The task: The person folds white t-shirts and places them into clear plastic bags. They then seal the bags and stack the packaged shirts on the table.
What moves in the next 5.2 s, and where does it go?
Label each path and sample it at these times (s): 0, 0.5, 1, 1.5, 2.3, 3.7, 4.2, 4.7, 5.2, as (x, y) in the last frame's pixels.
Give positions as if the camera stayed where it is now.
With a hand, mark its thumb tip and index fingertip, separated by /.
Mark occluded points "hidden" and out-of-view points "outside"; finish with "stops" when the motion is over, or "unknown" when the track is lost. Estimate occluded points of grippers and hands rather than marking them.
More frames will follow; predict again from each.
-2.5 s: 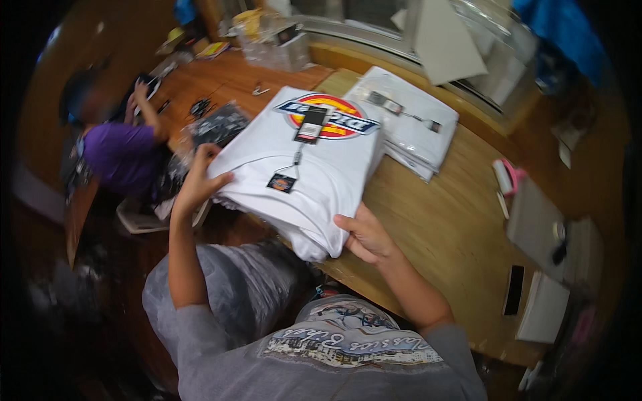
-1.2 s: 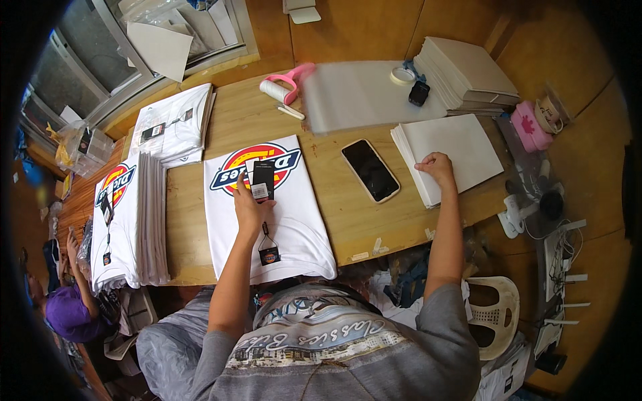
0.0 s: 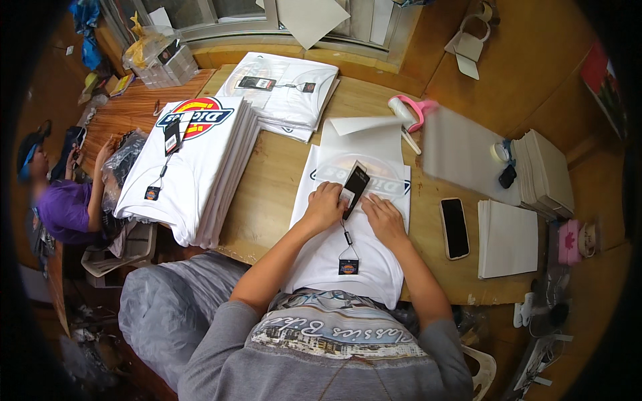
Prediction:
black smartphone: (454, 228) (454, 228) (446, 211) (361, 196) (364, 214) stops
translucent paper sheet: (361, 165) (365, 153) (362, 155) (363, 138) (354, 157) (353, 174) (361, 176) (367, 169) (368, 179)
left hand: (346, 202)/(343, 193) (324, 197)/(328, 176) (322, 205)/(328, 177) (328, 174)/(332, 168) (342, 159)/(338, 153) (315, 192)/(305, 188) (325, 187)/(321, 177) (317, 184)/(316, 171) (295, 246)/(290, 222)
right hand: (371, 214)/(365, 204) (376, 218)/(372, 202) (434, 227)/(457, 201) (373, 188)/(370, 174) (405, 170)/(400, 160) (411, 211)/(415, 203) (411, 211)/(408, 199) (409, 210)/(412, 198) (401, 262)/(420, 241)

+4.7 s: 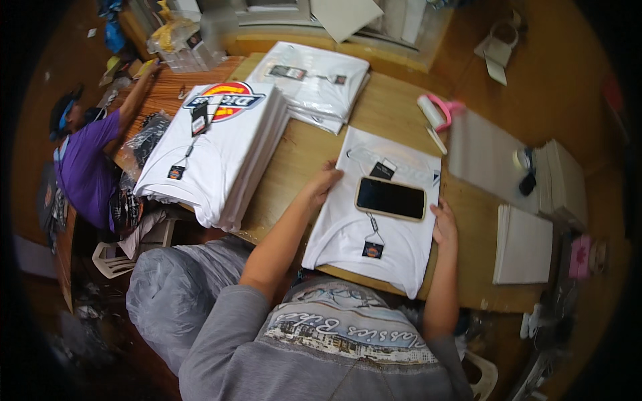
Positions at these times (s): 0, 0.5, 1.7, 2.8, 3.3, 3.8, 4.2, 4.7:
white logo t-shirt: (379, 211) (377, 218) (375, 224) stops
black smartphone: (390, 198) (390, 198) (390, 198) (390, 198) (390, 198) (390, 198) (390, 198) (393, 212)
clear plastic bag: (488, 160) (488, 160) (501, 152) (452, 138) (421, 76) (409, 92) (404, 112) (407, 137)
left hand: (342, 176)/(341, 163) (317, 237)/(313, 212) (335, 213)/(338, 200) (373, 57)/(403, 28) outside (340, 129)/(341, 128) (338, 140)/(340, 138) (328, 184)/(330, 178)
right hand: (430, 207)/(434, 196) (420, 259)/(440, 239) (541, 154)/(541, 153) (499, 122)/(498, 105) (516, 90)/(508, 74) (444, 158)/(442, 155) (437, 166)/(441, 165) (412, 229)/(420, 203)

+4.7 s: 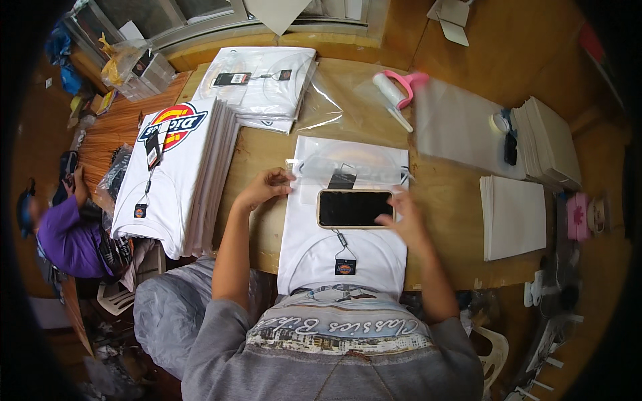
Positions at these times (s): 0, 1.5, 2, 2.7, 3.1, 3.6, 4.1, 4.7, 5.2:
white logo t-shirt: (346, 216) (349, 225) (338, 216) (358, 171) (355, 160) (362, 156) (362, 156) (362, 156) (368, 158)
black smartphone: (356, 209) (458, 217) stops
translucent paper sheet: (353, 162) (356, 180) (293, 204) (319, 219) (348, 130) (368, 122) (368, 122) (368, 122) (374, 125)
clear plastic bag: (356, 125) (349, 224) (344, 217) (362, 176) (355, 166) (361, 167) (361, 163) (362, 167) (368, 168)
left hand: (289, 188)/(289, 182) (278, 292)/(277, 291) (378, 258)/(393, 255) (352, 62)/(353, 53) (270, 179)/(281, 182) (296, 230)/(302, 227) (291, 206)/(284, 187) (294, 220)/(291, 204) (295, 225)/(300, 219)
right hand: (385, 218)/(388, 191) (399, 303)/(399, 302) (444, 258)/(449, 247) (467, 155)/(468, 140) (447, 197)/(441, 197) (428, 252)/(413, 251) (298, 227)/(301, 219) (422, 296)/(427, 294) (433, 245)/(426, 230)

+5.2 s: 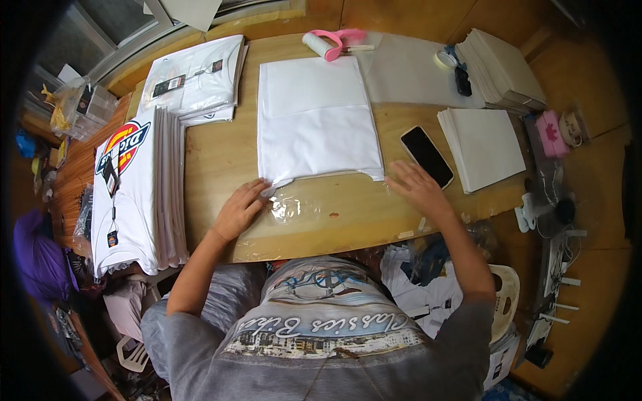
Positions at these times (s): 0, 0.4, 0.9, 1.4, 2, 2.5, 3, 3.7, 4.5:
white logo t-shirt: (317, 120) (317, 121) (315, 124) (312, 119) (324, 129) (312, 179) (310, 179) (225, 75) (181, 76)
white logo t-shirt: (124, 192) (124, 192) (124, 192) (124, 192) (124, 192) (124, 192) (124, 192) (124, 192) (145, 191)
translucent paper sheet: (314, 85) (314, 85) (314, 90) (311, 87) (317, 168) (322, 228) (322, 231) hidden hidden
clear plastic bag: (319, 130) (316, 122) (314, 123) (309, 119) (313, 131) (309, 179) (308, 178) (200, 79) (177, 77)
left hand: (261, 207)/(264, 199) (263, 186)/(260, 186) (258, 165)/(254, 166) (281, 189)/(274, 164) (228, 142)/(210, 142) (299, 133)/(285, 114) (310, 139)/(298, 119) (155, 181)/(120, 176) (112, 249)/(106, 257)
right hand: (407, 192)/(396, 179) (389, 172)/(387, 172) (380, 147)/(385, 148) (341, 178)/(348, 155) (447, 137)/(467, 119) (327, 122)/(340, 101) (316, 131)/(329, 110) (357, 20)/outside (202, 77)/(212, 57)

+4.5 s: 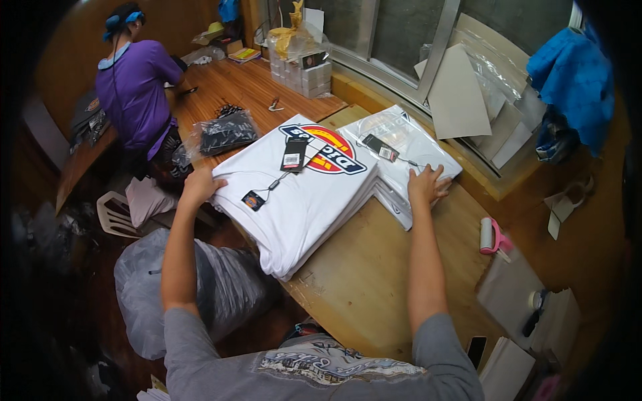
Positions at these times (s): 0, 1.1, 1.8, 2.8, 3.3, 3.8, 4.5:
white logo t-shirt: (291, 185) (309, 195) (397, 304) (397, 302) (396, 305) (398, 311) (394, 311)
translucent paper sheet: hidden hidden (508, 374) (505, 375) (507, 373) (449, 273) (447, 263)
translucent paper sheet: hidden (506, 380) (509, 375) (507, 376) (508, 373) (465, 283) (462, 271)
left hand: (224, 185)/(210, 180) (231, 198)/(233, 191) (374, 313)/(380, 295) (417, 306)/(432, 271) (418, 299)/(422, 291) (430, 314)/(438, 298) (405, 287)/(413, 276)
right hand: (412, 172)/(430, 167) (341, 265)/(347, 235) (484, 371)/(483, 373) (485, 366)/(490, 367) (494, 364)/(497, 363) (418, 308)/(423, 300) (432, 319)/(430, 313)

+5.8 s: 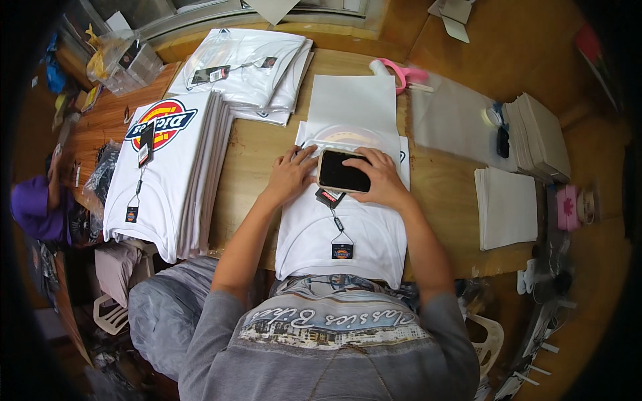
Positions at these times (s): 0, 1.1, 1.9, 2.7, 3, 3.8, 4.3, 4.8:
black smartphone: (346, 171) (356, 204) stops
translucent paper sheet: (352, 120) (352, 155) stops
translucent paper sheet: (352, 120) (353, 154) stops
clear plastic bag: hidden (453, 118) (453, 118) (453, 118) (453, 118) (453, 118) (457, 115) (476, 111)
left hand: (314, 177)/(320, 157) (286, 149)/(297, 144) (290, 200)/(279, 195) (291, 209)/(282, 186) (292, 259)/(274, 223) (272, 249)/(253, 217) (311, 230)/(308, 200) (431, 174)/(425, 110)
right hand: (357, 192)/(352, 162) (418, 168)/(397, 150) (400, 206)/(409, 194) (400, 208)/(406, 193) (412, 209)/(416, 198) (488, 116)/(484, 118) (492, 117)/(492, 116) (510, 76)/(506, 55)

